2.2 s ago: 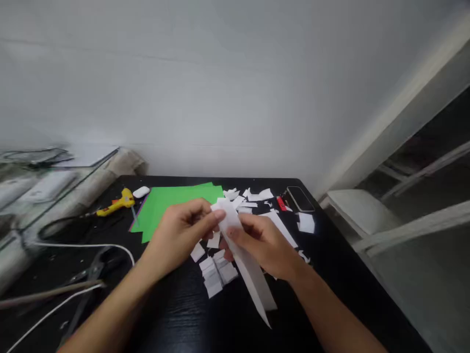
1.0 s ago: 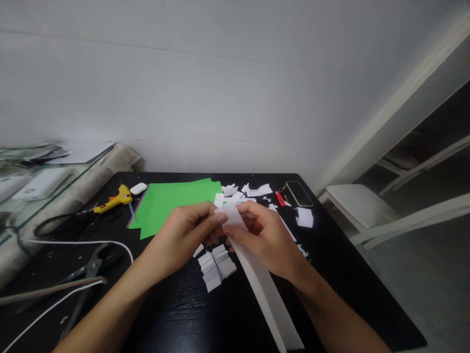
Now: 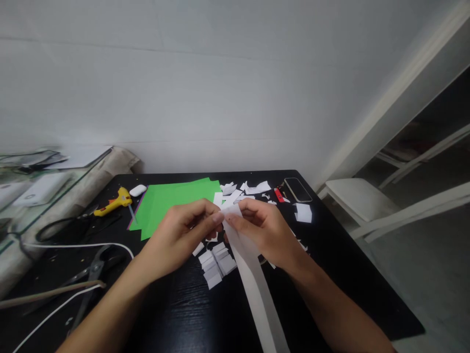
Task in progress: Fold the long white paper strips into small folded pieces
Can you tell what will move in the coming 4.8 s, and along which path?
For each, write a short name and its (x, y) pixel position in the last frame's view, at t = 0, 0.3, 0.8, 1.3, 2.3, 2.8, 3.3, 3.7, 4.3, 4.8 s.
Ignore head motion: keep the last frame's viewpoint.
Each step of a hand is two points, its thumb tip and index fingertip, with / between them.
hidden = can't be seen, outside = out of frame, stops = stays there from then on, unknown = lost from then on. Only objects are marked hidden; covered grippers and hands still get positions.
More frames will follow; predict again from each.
long white paper strip: (250, 268) (249, 268) (255, 272) (257, 272) (254, 273) (245, 266) (247, 262) (243, 251) (239, 244) (226, 222)
left hand: (224, 215)/(219, 230) (223, 216)/(221, 231) (217, 218)/(222, 210) (218, 221)/(222, 218) (218, 215)/(215, 225) (218, 210)/(211, 219) (212, 203)/(206, 215) (209, 201)/(203, 218) (212, 201)/(205, 216) (195, 190)/(192, 201)
right hand: (223, 217)/(226, 220) (223, 219)/(224, 221) (226, 214)/(225, 220) (225, 219)/(228, 228) (222, 222)/(226, 225) (216, 226)/(218, 228) (215, 227)/(217, 231) (213, 228)/(217, 232) (215, 226)/(218, 231) (218, 227)/(217, 231)

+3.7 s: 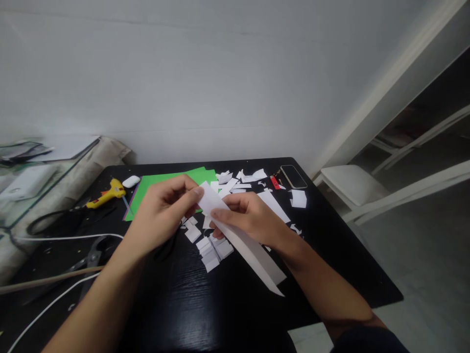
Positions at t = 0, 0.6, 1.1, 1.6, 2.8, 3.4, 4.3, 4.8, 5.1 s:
long white paper strip: (237, 235) (233, 229) (220, 209) (217, 206) (196, 192) (193, 193) (185, 190) (187, 206) (200, 268)
left hand: (203, 189)/(197, 205) (206, 188)/(200, 203) (188, 177)/(185, 189) (210, 193)/(202, 206) (197, 184)/(192, 201) (212, 198)/(205, 213) (216, 198)/(210, 211) (215, 212)/(209, 227) (198, 259)/(198, 274)
right hand: (207, 214)/(211, 219) (208, 212)/(213, 217) (211, 213)/(211, 218) (210, 210)/(212, 215) (214, 212)/(217, 219) (212, 213)/(216, 217) (215, 206)/(217, 214) (217, 222)/(222, 231) (221, 272)/(229, 279)

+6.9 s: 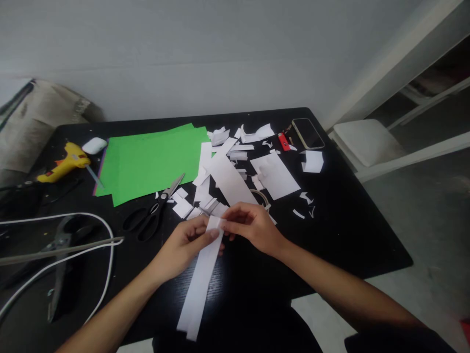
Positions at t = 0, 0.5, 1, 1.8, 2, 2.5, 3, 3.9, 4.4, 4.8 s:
long white paper strip: (203, 273) (207, 277) (203, 278) (196, 280) (193, 283) (190, 285) (189, 286) (187, 288) (188, 287) (194, 275)
left hand: (222, 229)/(224, 233) (220, 230)/(223, 239) (219, 228)/(218, 239) (218, 228)/(215, 237) (217, 229)/(213, 237) (217, 229)/(212, 239) (219, 230)/(215, 239) (217, 228)/(214, 236) (220, 230)/(217, 239) (220, 229)/(217, 239)
right hand: (219, 229)/(222, 221) (218, 236)/(219, 223) (218, 235)/(219, 222) (219, 236)/(219, 228) (219, 236)/(218, 227) (219, 239)/(219, 230) (219, 239)/(220, 231) (218, 237)/(219, 229) (217, 232)/(222, 234) (219, 228)/(226, 230)

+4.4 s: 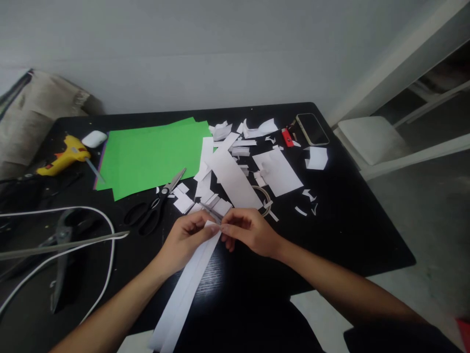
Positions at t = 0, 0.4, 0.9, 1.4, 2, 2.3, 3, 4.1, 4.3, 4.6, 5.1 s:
long white paper strip: (188, 282) (194, 271) (194, 268) (192, 271) (192, 277) (199, 270) (209, 253) (201, 253) stops
left hand: (221, 226)/(218, 235) (221, 225)/(217, 235) (223, 228)/(222, 241) (224, 231)/(222, 244) (219, 258)/(204, 266) (215, 261)/(205, 269) (196, 266)/(207, 251) (187, 278)/(197, 261) (194, 281)/(201, 257) (198, 284)/(204, 260) (198, 283)/(203, 260)
right hand: (218, 228)/(222, 231) (220, 224)/(226, 227) (220, 222)/(226, 227) (219, 226)/(225, 232) (225, 248)/(234, 248) (226, 250)/(234, 253) (231, 258)/(220, 256) (214, 260)/(210, 263) (216, 258)/(203, 262) stops

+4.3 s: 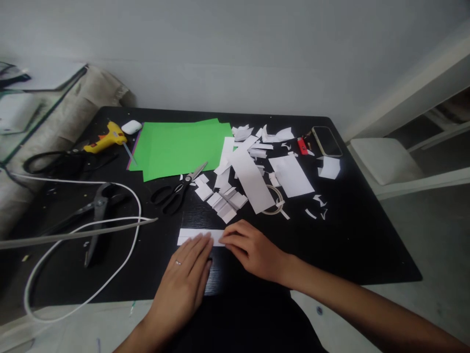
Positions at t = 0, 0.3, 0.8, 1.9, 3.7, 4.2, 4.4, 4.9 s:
left hand: (206, 262)/(215, 241) (209, 266)/(217, 244) (209, 266)/(216, 244) (194, 269)/(215, 246) unknown

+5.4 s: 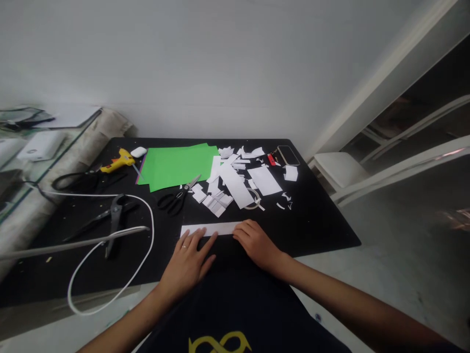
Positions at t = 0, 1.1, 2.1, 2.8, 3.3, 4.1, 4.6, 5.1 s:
left hand: (212, 253)/(217, 234) (214, 250)/(222, 236) (195, 258)/(190, 234) (195, 257)/(191, 234) (197, 255)/(194, 231) (194, 251)/(189, 233) (200, 238)/(198, 240) (202, 219)/(200, 222)
right hand: (236, 236)/(232, 237) (228, 242)/(224, 239) (218, 245)/(212, 237) (219, 260)/(216, 230) (238, 261)/(234, 228) (239, 258)/(233, 232) (231, 237)/(229, 231) (227, 236)/(230, 234)

